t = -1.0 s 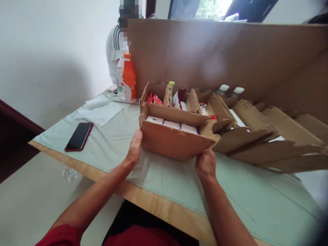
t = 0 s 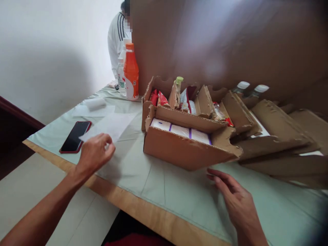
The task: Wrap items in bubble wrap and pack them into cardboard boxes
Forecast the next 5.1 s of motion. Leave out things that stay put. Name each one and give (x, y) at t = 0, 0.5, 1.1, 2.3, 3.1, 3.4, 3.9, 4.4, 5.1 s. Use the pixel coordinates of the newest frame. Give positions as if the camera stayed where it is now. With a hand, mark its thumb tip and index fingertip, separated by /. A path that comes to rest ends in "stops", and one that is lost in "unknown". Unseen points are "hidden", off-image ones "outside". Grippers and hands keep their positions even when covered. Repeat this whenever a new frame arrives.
folded bubble wrap sheet: (110, 128) (172, 210) (224, 231) outside (229, 229) (228, 234) (225, 235) (232, 240) (203, 219)
left hand: (111, 143)/(110, 145) (155, 208)/(157, 201) outside (178, 211)/(171, 212) (192, 219)/(208, 212) (190, 224)/(197, 208) (190, 225)/(197, 210) (183, 219)/(196, 213) (179, 208)/(192, 199)
right hand: (211, 175)/(207, 170) (187, 200)/(180, 185) (233, 198)/(221, 187) outside/(234, 241) (239, 238)/(245, 226) (239, 241)/(239, 224) outside/(241, 245) outside/(247, 241) (193, 220)/(188, 200)

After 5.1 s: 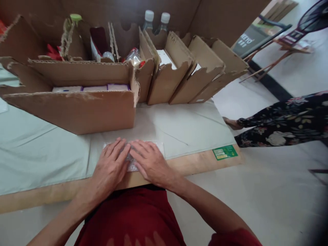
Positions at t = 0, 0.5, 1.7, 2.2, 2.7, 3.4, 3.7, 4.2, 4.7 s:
cardboard box with white and purple packs: (79, 99) (79, 99) (79, 99) (79, 99) (79, 99) (111, 125) (97, 89) outside outside
folded bubble wrap sheet: (133, 156) (139, 155) (102, 89) (103, 97) outside stops
left hand: (124, 159)/(131, 146) (118, 154)/(123, 142) (49, 88)/(59, 92) unknown
right hand: (137, 160)/(131, 148) (159, 147)/(156, 137) (122, 79)/(122, 86) (123, 96)/(116, 101) (120, 77)/(116, 81) (145, 135)/(149, 116) (150, 118)/(155, 98) (68, 190)/(73, 144) (83, 150)/(75, 139)

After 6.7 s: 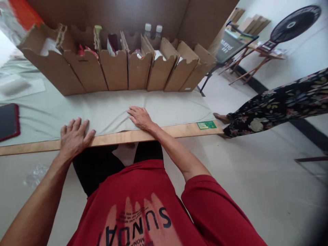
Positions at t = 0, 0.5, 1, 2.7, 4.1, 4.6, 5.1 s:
left hand: (92, 131)/(87, 122) (91, 136)/(91, 128) (125, 119)/(124, 112) (135, 121)/(137, 110) (136, 105)/(133, 103) (135, 107)/(134, 107) (135, 108)/(135, 108)
right hand: (129, 117)/(126, 113) (129, 120)/(127, 114) (141, 140)/(140, 139) unknown

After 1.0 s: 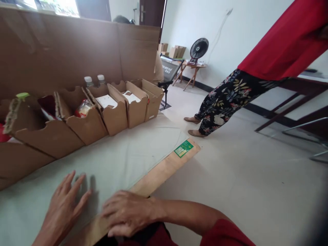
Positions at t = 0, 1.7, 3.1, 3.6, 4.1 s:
left hand: (83, 192)/(83, 177) (102, 180)/(101, 164) (93, 166)/(92, 161) (94, 167)/(95, 165) (95, 167)/(96, 165)

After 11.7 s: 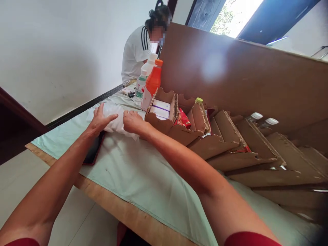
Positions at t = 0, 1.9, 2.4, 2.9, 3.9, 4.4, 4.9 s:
cardboard box with red snack packets: hidden outside outside (297, 214) stops
folded bubble wrap sheet: (126, 126) hidden hidden (134, 127) (97, 114) (174, 222) (199, 236)
bunch of bubble wrap pieces: (110, 116) hidden hidden (104, 112) stops
left hand: (118, 117)/(103, 105) (229, 239)/(225, 221) outside/(274, 206) (181, 225)/(187, 209) (166, 222)/(173, 211) (132, 186)/(156, 188) (150, 194)/(146, 190)
right hand: (126, 124)/(125, 117) outside outside (255, 245)/(243, 233) (96, 123)/(94, 117) (187, 205)/(181, 194) outside/(215, 231)

